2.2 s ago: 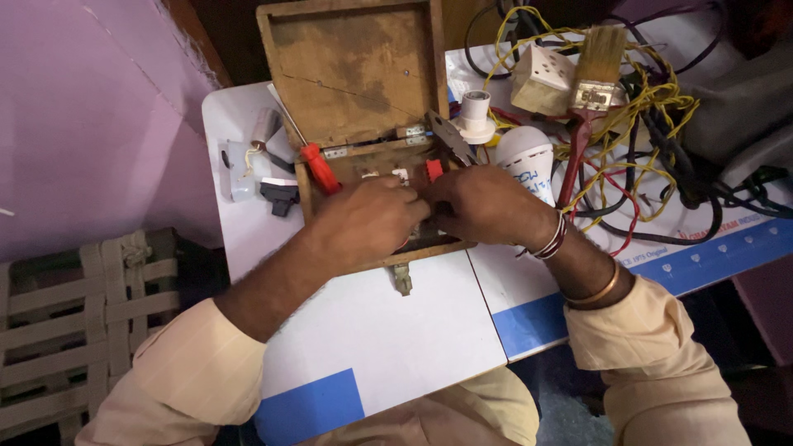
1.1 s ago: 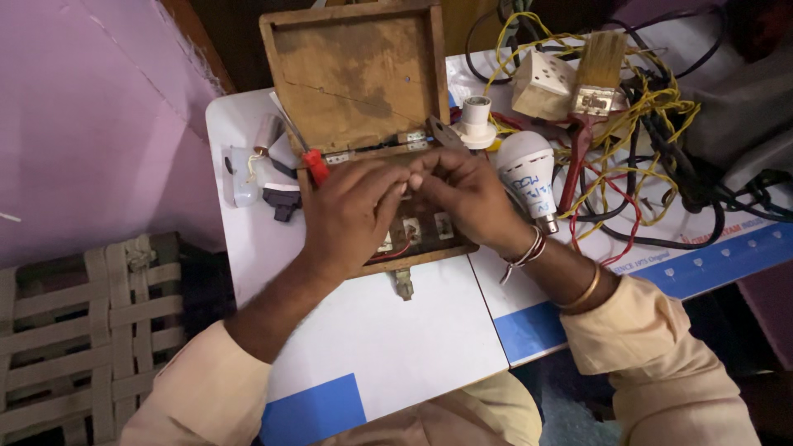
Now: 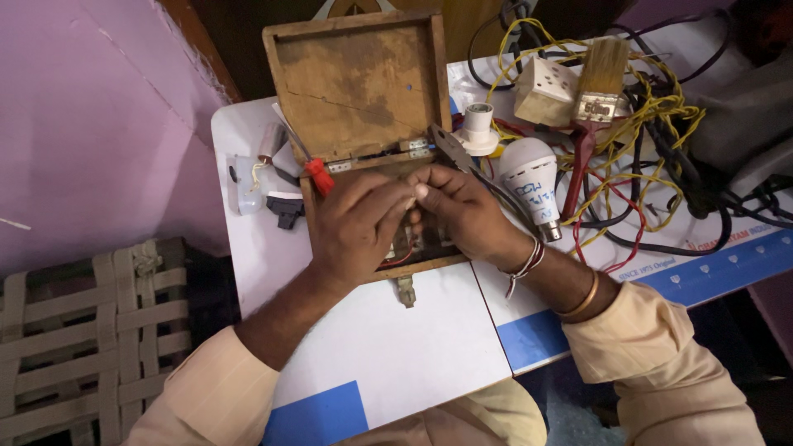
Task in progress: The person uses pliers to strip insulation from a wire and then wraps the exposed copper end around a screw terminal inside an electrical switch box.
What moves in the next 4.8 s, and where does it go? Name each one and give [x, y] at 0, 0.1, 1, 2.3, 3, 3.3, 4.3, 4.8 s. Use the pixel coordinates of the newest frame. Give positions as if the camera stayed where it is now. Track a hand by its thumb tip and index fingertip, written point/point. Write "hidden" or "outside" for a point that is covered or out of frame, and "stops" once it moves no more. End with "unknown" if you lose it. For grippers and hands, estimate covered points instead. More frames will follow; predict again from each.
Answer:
tiny brass terminal screw: [414, 197] [414, 197] [410, 199] [413, 193] [400, 142] [393, 139] [396, 136] [378, 125]
left hand: [411, 198]/[410, 186] [410, 201]/[411, 187] [408, 199]/[404, 185] [406, 195]/[407, 180] [402, 145]/[382, 131] [395, 144]/[377, 129] [399, 143]/[382, 130] [381, 143]/[375, 115]
right hand: [422, 188]/[408, 191] [419, 189]/[409, 194] [419, 191]/[407, 193] [421, 189]/[402, 190] [438, 183]/[422, 164] [437, 184]/[420, 168] [430, 203]/[415, 174] [427, 203]/[412, 177]

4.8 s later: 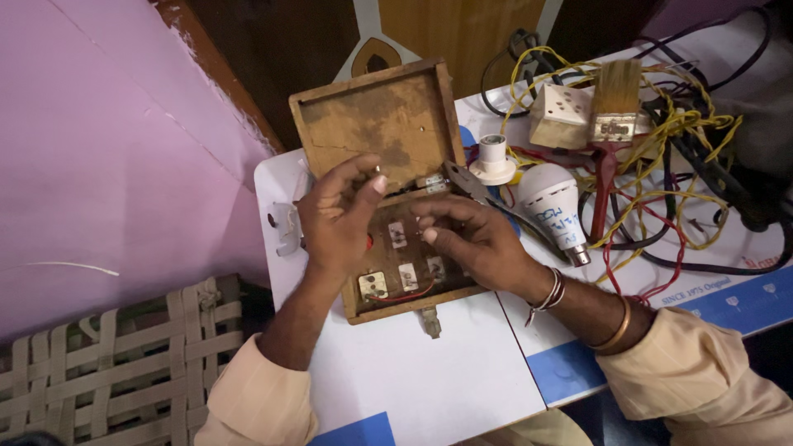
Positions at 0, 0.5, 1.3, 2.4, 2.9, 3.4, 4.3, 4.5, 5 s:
red-handled metal pliers: [493, 202] [493, 202] [493, 202] [493, 202] [493, 202] [493, 202] [473, 201] [473, 199] [480, 201]
left hand: [382, 185]/[375, 160] [376, 180]/[371, 160] [369, 177]/[364, 158] [370, 174]/[362, 160] [396, 191]/[386, 181] [433, 214]/[422, 207] [444, 193]/[442, 152] [446, 181]/[444, 153] [448, 180]/[452, 153]
right hand: [430, 237]/[415, 212] [428, 236]/[415, 214] [428, 238]/[414, 220] [421, 248]/[413, 234] [467, 184]/[466, 170] [441, 211]/[433, 203] [484, 193]/[483, 183] [477, 198]/[484, 189] [482, 197]/[490, 181]

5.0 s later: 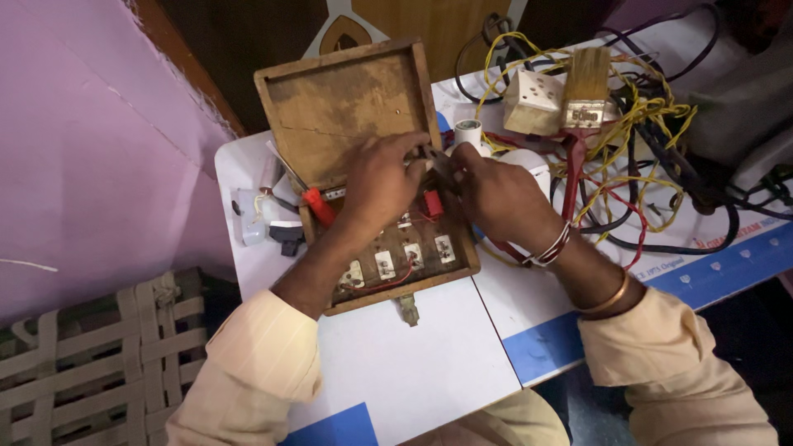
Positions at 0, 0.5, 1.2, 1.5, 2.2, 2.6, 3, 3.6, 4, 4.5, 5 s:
red-handled metal pliers: [455, 182] [467, 188] [374, 180] [346, 186] [348, 190] [357, 190] [362, 191] [366, 195] stops
tiny brass terminal screw: hidden hidden [405, 139] [402, 146] [392, 164] [394, 166] [391, 164] [370, 178] [374, 186] [378, 195] [398, 167]
left hand: [421, 165]/[424, 137] [430, 148]/[428, 109] [362, 169]/[377, 175] [307, 175]/[349, 137] [318, 182]/[349, 139] [325, 180]/[360, 141] [334, 177]/[371, 141] [344, 177]/[380, 187] [367, 186]/[356, 152] [361, 183]/[354, 155] [343, 178]/[372, 159]
right hand: [455, 181]/[462, 166] [465, 168]/[463, 161] [413, 140]/[402, 136] [412, 147]/[409, 141] [400, 169]/[392, 160] [410, 167]/[400, 151] [402, 168]/[394, 157] [384, 177]/[383, 173] [374, 171]/[382, 173] [392, 187]/[389, 185] [411, 164]/[400, 165]

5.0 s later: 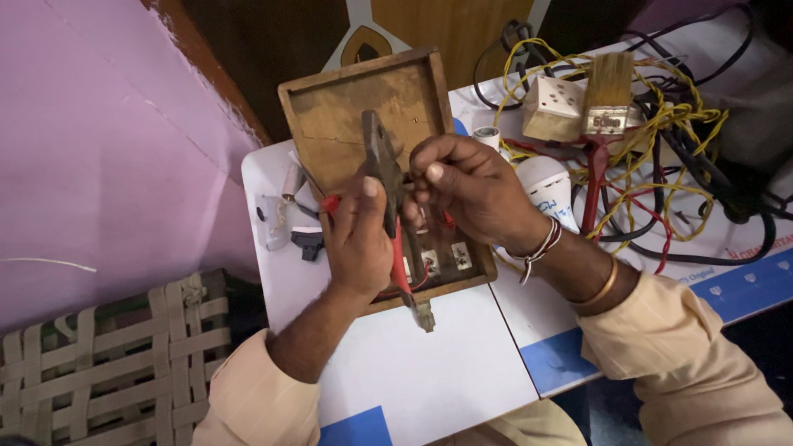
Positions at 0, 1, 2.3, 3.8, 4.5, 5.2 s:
red-handled metal pliers: [392, 203] [395, 211] [403, 216] [399, 213] [385, 208] [380, 201]
tiny brass terminal screw: [423, 173] hidden hidden hidden [440, 152] [404, 179]
left hand: [369, 184]/[396, 165] [372, 178]/[407, 184] [384, 183]/[420, 177] [374, 184]/[412, 203] [355, 190]/[389, 148] [344, 179]/[387, 169]
right hand: [435, 171]/[424, 172] [409, 211]/[418, 215] [423, 196]/[438, 198] [415, 190]/[434, 199] [454, 148]/[471, 135] [419, 179]/[420, 166]

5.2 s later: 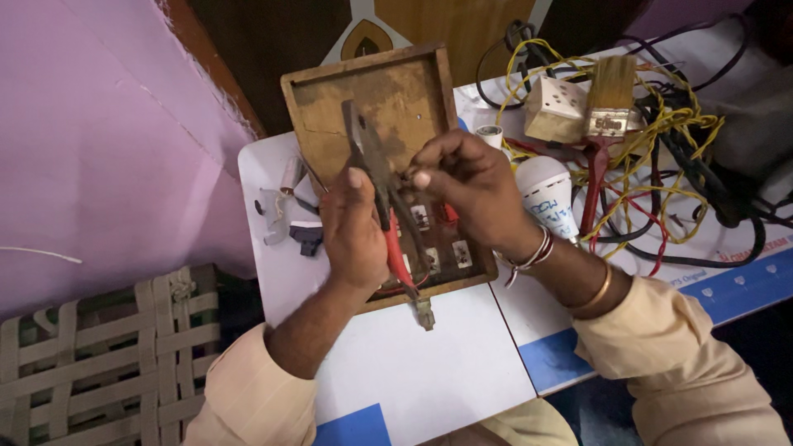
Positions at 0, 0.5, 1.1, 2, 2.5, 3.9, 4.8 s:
tiny brass terminal screw: [409, 175] [426, 166] [413, 177] hidden hidden [440, 166] [446, 166]
left hand: [351, 173]/[392, 165] [350, 170]/[394, 152] [350, 172]/[394, 154] [384, 180]/[393, 174] [378, 177]/[390, 167] [368, 178]/[398, 153] [373, 179]/[402, 145]
right hand: [424, 176]/[424, 163] [438, 154]/[422, 163] [427, 176]/[418, 166] [407, 181]/[407, 170] [407, 184]/[401, 173] [455, 165]/[439, 176] [461, 163]/[442, 179]

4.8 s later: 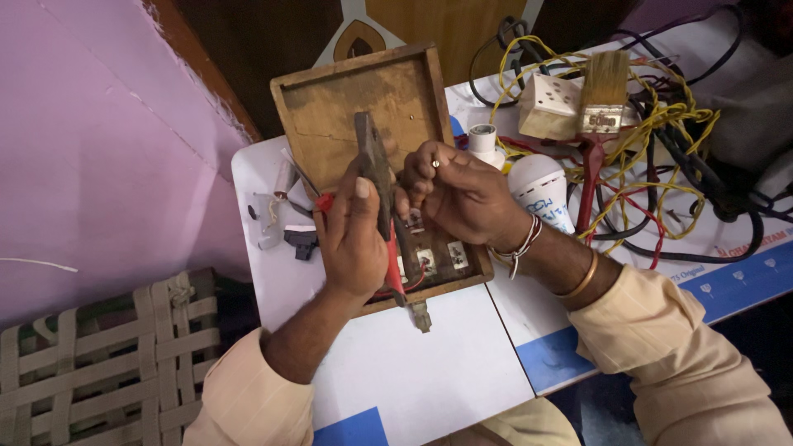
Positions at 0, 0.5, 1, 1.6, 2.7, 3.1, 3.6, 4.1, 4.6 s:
red-handled metal pliers: [385, 204] [385, 204] [403, 207] [383, 204] [383, 206] [384, 205] [384, 206] [400, 212] [389, 207]
tiny brass terminal screw: [435, 164] [410, 177] hidden hidden hidden [418, 164] [425, 162] hidden hidden
left hand: [359, 179]/[389, 144] [362, 180]/[385, 149] [381, 187]/[402, 167] [354, 178]/[387, 152] [357, 184]/[385, 149] [355, 181]/[389, 148] [350, 180]/[391, 143] [375, 186]/[417, 186] [381, 195]/[381, 165]
right hand: [449, 161]/[432, 176] [422, 178]/[413, 177] [415, 176]/[416, 173] [399, 188]/[401, 179] [407, 196]/[404, 189] [428, 167]/[418, 167] [438, 154]/[418, 170] [408, 189]/[411, 178] [405, 194]/[407, 181]

